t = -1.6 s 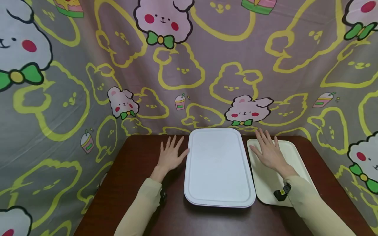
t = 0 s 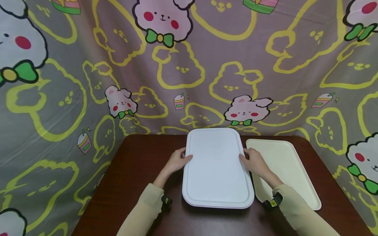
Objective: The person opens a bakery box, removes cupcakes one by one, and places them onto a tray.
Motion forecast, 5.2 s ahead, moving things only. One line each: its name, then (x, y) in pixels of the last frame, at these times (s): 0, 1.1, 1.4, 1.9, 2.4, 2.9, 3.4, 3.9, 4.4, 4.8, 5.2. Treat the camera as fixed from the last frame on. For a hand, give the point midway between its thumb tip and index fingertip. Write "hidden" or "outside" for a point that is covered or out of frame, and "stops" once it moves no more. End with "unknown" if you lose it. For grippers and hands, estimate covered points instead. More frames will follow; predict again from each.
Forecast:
white box lid: (217, 167) (197, 165) (187, 167) (171, 168) (158, 163) (149, 167) (149, 172) stops
left hand: (192, 152) (167, 156) (159, 157) (145, 157) (135, 157) (128, 162) (133, 167) (135, 168) (137, 169) (149, 163) (156, 158)
right hand: (241, 153) (221, 148) (212, 148) (196, 147) (180, 149) (167, 166) (167, 173) (167, 173) (170, 171) (183, 152) (209, 142)

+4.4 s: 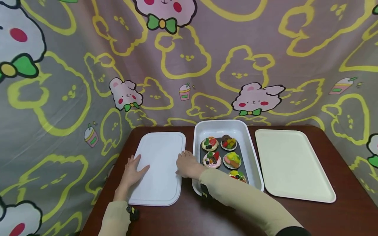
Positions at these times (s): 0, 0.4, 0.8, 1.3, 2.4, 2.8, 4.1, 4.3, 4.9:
chocolate-topped fruit cupcake: (229, 144) (229, 144) (229, 144) (229, 144) (229, 142) (228, 142) (232, 134) (232, 133) (235, 130)
left hand: (144, 161) (155, 155) (162, 151) (181, 155) (205, 176) stops
right hand: (177, 164) (190, 145) (216, 134) (228, 137) (227, 145) (227, 145) (227, 136) (228, 134) (233, 131)

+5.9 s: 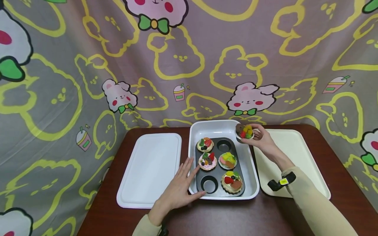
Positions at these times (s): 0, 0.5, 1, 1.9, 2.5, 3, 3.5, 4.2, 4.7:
chocolate-topped fruit cupcake: (245, 132) (261, 134) (282, 133) (290, 133) (288, 134) (294, 134) stops
right hand: (244, 133) (262, 135) (281, 134) (293, 133) (291, 133) (298, 135) (298, 135) (269, 136) (237, 154)

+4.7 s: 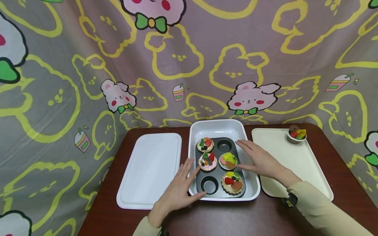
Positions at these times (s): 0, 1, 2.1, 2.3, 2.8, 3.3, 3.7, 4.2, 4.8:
yellow-green fruit cupcake: (228, 161) (228, 161) (228, 162) (229, 161) (229, 156) (230, 150) (239, 143) (249, 137) (261, 133)
right hand: (237, 155) (227, 162) (227, 163) (227, 163) (227, 157) (228, 150) (237, 142) (247, 138) (259, 133)

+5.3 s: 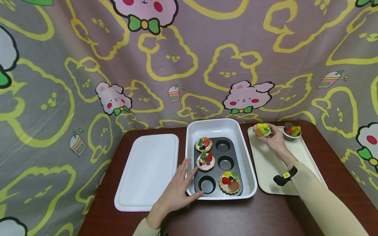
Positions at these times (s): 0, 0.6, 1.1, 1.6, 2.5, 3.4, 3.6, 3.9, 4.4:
right hand: (259, 131) (259, 131) (259, 131) (260, 132) (247, 138) (227, 183) stops

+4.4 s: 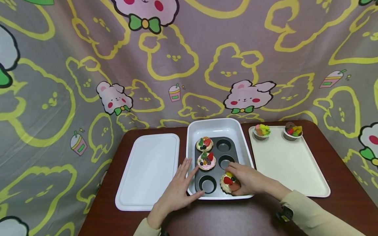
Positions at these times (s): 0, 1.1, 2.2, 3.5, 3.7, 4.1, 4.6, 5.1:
cream cupcake with strawberry and brown wafer: (230, 183) (231, 176) (230, 169) (246, 159) (249, 156) (257, 153) (272, 152) (285, 147)
right hand: (227, 184) (227, 179) (229, 170) (246, 158) (248, 156) (255, 152) (270, 151) (282, 147)

